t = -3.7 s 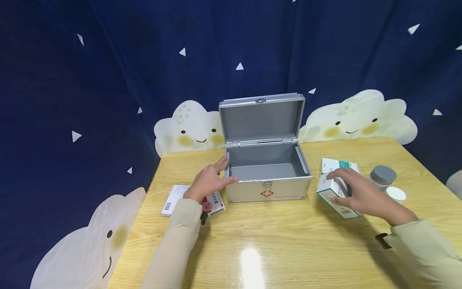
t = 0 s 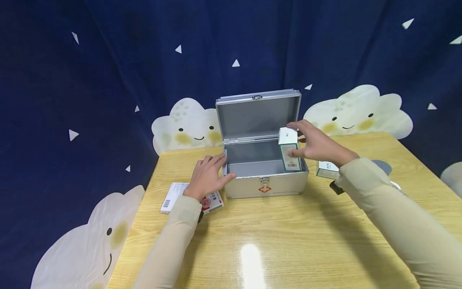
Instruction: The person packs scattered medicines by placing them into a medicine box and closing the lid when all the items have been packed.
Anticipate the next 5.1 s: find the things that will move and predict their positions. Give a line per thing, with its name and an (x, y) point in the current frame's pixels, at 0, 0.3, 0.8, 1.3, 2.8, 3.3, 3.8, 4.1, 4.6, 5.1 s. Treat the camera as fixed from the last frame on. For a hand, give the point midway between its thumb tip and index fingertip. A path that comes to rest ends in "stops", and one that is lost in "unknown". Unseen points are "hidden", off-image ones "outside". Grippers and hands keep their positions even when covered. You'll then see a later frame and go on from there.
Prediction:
white and teal medicine carton: (289, 149) (289, 150) (287, 151) (282, 152) (287, 157) stops
right hand: (291, 140) (289, 139) (287, 140) (281, 141) (291, 153) stops

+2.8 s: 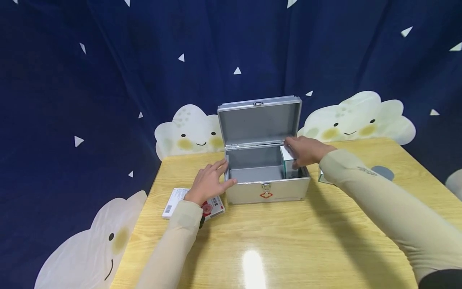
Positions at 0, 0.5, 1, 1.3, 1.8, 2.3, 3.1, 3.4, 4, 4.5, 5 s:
right hand: (292, 158) (293, 159) (293, 161) (293, 160) (294, 162) (294, 158) (294, 160) (297, 151) (326, 145) (330, 150) (330, 156)

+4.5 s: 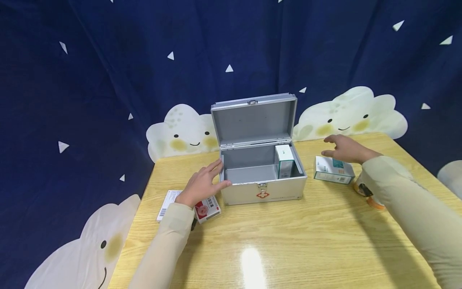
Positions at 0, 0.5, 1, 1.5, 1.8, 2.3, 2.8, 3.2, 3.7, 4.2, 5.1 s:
white and teal medicine carton: (334, 170) (334, 170) (334, 170) (330, 171) (330, 171) (330, 171) (330, 171) (329, 171) (329, 169) (334, 164) (334, 161)
right hand: (325, 147) (325, 153) (321, 163) (318, 167) (320, 167) (319, 169) (319, 171) (321, 170) (319, 164) (326, 157) (335, 151)

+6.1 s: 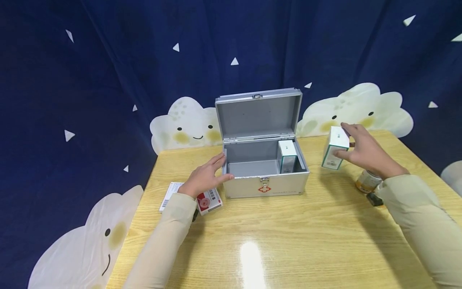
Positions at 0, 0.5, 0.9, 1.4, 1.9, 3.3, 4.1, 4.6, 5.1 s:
white and teal medicine carton: (335, 149) (329, 142) (312, 139) (286, 142) (279, 151) (283, 159) (288, 157) (292, 156) (295, 156)
right hand: (339, 138) (333, 132) (318, 125) (291, 131) (280, 142) (282, 153) (287, 152) (291, 150) (294, 149)

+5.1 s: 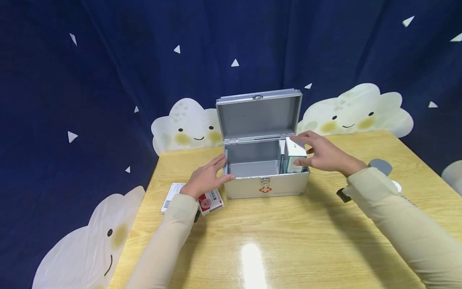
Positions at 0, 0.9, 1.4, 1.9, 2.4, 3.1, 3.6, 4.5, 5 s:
white and teal medicine carton: (295, 156) (297, 158) (295, 162) (293, 162) (293, 164) stops
right hand: (294, 150) (296, 152) (295, 156) (296, 160) (295, 163) (298, 164) stops

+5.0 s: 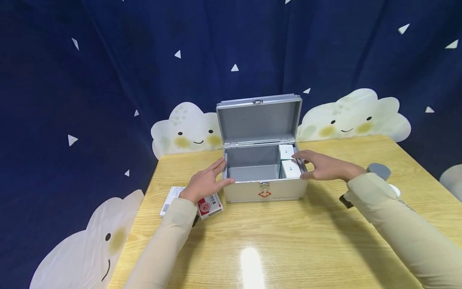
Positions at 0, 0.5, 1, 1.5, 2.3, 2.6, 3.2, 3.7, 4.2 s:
right hand: (298, 166) (333, 145) (356, 148) (365, 152) (375, 156) (378, 158) (390, 170) (399, 178) (400, 179)

